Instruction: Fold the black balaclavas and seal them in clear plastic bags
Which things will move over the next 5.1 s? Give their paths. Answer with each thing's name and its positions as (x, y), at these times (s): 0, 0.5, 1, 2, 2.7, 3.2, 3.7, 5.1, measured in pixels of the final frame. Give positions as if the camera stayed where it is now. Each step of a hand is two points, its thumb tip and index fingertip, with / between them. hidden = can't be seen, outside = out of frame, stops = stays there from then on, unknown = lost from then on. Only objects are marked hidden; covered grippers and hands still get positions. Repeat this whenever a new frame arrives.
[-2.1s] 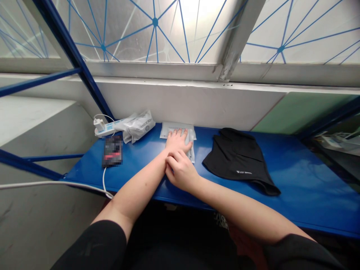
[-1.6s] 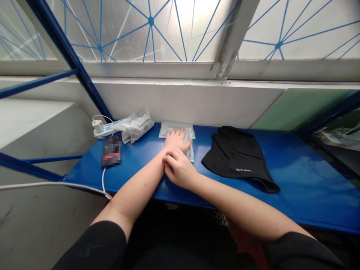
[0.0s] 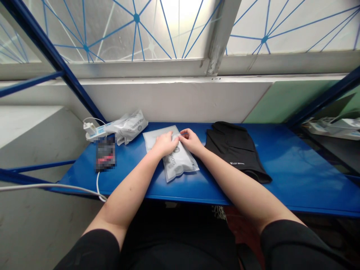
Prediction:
filled frosted plastic bag: (178, 160) (178, 163) (171, 154) (166, 140) (143, 116) (146, 123) stops
black balaclava: (235, 149) (235, 149) (235, 149) (235, 149) (235, 149) (235, 149) (235, 149) (188, 149)
frosted plastic zip bag: (157, 137) (157, 137) (157, 137) (157, 137) (157, 137) (157, 137) (181, 129) (163, 128)
left hand: (178, 137)/(174, 131) (180, 136)/(176, 140) (169, 129)/(167, 132) (154, 121)/(152, 118) (148, 121)/(139, 108) (150, 128)/(147, 116) (167, 136)/(168, 126) (157, 132)/(156, 120)
right hand: (179, 136)/(181, 134) (178, 135)/(181, 140) (175, 142)/(181, 146) (176, 141)/(182, 143) (181, 138)/(184, 140) (183, 138)/(186, 138) (182, 138)/(186, 135) (199, 128)/(200, 127)

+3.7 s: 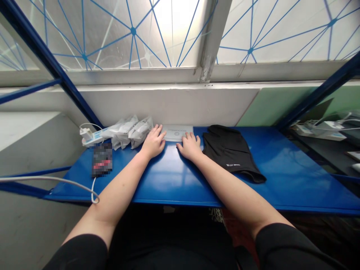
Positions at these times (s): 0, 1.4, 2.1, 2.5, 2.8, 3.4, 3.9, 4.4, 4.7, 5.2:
black balaclava: (229, 151) (183, 152) (182, 154) (171, 150) (175, 148) (175, 159) (174, 153) (174, 154) (177, 147) (176, 155)
frosted plastic zip bag: (177, 133) (158, 133) stops
left hand: (164, 140)/(165, 131) (154, 137)/(152, 124) (173, 147)/(175, 142) (202, 173)/(202, 157) (200, 164)/(193, 169) (171, 144)/(164, 149) (171, 138)/(171, 140) (174, 146)/(174, 140) (173, 146)/(173, 138) (175, 146)/(178, 141)
right hand: (178, 142)/(182, 139) (194, 132)/(195, 131) (191, 137)/(193, 139) (183, 136)/(183, 136) (187, 129)/(193, 135) (178, 141)/(181, 137) (176, 140)/(179, 135) (179, 145)/(176, 140) (182, 143)/(181, 138) (182, 141)/(182, 137)

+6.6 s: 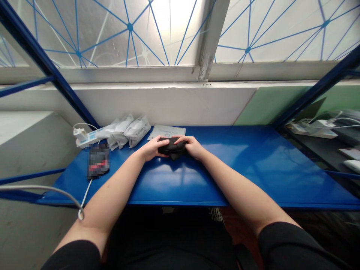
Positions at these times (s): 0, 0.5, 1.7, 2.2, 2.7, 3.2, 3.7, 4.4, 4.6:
black balaclava: (172, 146) (172, 143) (172, 146) (171, 146) (176, 148) (184, 149) (179, 150) (180, 147) (179, 146)
frosted plastic zip bag: (167, 132) (167, 132) (177, 134) (177, 133) (178, 132) (173, 132) (173, 130) stops
left hand: (167, 139)/(168, 139) (173, 145)/(171, 137) (168, 147)/(170, 146) (166, 145)/(169, 141) (164, 138)/(165, 138) (175, 146)/(177, 146) (171, 143)/(175, 144) (169, 140)/(169, 139) (165, 142)/(167, 140)
right hand: (180, 147)/(176, 144) (171, 151)/(174, 137) (172, 149)/(170, 141) (173, 151)/(170, 142) (175, 148)/(171, 136) (180, 140)/(178, 134) (176, 141)/(175, 137) (178, 138)/(175, 138) (178, 139)/(178, 136)

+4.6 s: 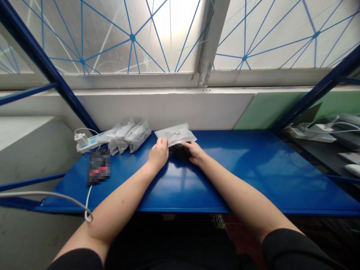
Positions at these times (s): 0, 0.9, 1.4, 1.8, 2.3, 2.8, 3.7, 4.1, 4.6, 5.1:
frosted plastic zip bag: (176, 135) (178, 143) (177, 150) (174, 156) (175, 158) (175, 158) (174, 157) (168, 155) stops
left hand: (166, 147)/(168, 145) (185, 161)/(186, 158) (187, 159)/(188, 158) (182, 151)/(178, 140) (188, 158)/(184, 145) (185, 155)/(185, 146) (183, 154)/(183, 146) (177, 151)/(176, 143) stops

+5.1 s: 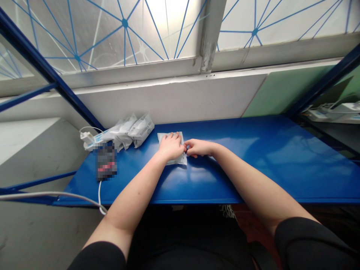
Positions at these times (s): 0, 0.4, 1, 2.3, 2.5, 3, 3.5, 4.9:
frosted plastic zip bag: (172, 149) (172, 148) (171, 149) (171, 148) (170, 143) (166, 140) (162, 133) (154, 131)
left hand: (182, 145)/(181, 137) (181, 145)/(181, 137) (180, 146)/(181, 137) (180, 145)/(181, 137) (177, 139)/(178, 134) (183, 143)/(170, 133) (169, 137)/(165, 128) (148, 131)/(152, 125)
right hand: (189, 155)/(186, 153) (191, 160)/(186, 158) (190, 161)/(184, 160) (198, 141)/(205, 138) (197, 139)/(201, 139) (199, 133)/(199, 134) (203, 131)/(202, 132) (201, 128)/(206, 124)

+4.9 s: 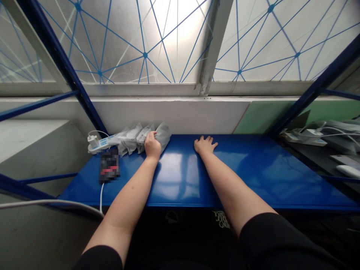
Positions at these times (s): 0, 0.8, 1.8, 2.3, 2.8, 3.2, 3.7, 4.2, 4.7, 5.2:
filled frosted plastic bag: (114, 140) hidden (120, 135) (119, 135) (121, 105) (188, 136) (183, 140) (184, 144) (184, 143) (189, 150)
left hand: (153, 138)/(157, 133) (135, 132)/(128, 127) (122, 136)/(120, 139) (115, 135)/(114, 135) (155, 136)/(150, 122) (191, 160)/(192, 151) (184, 150)/(183, 145) (182, 152)/(173, 144) (176, 145)/(175, 145) (189, 162)/(193, 157)

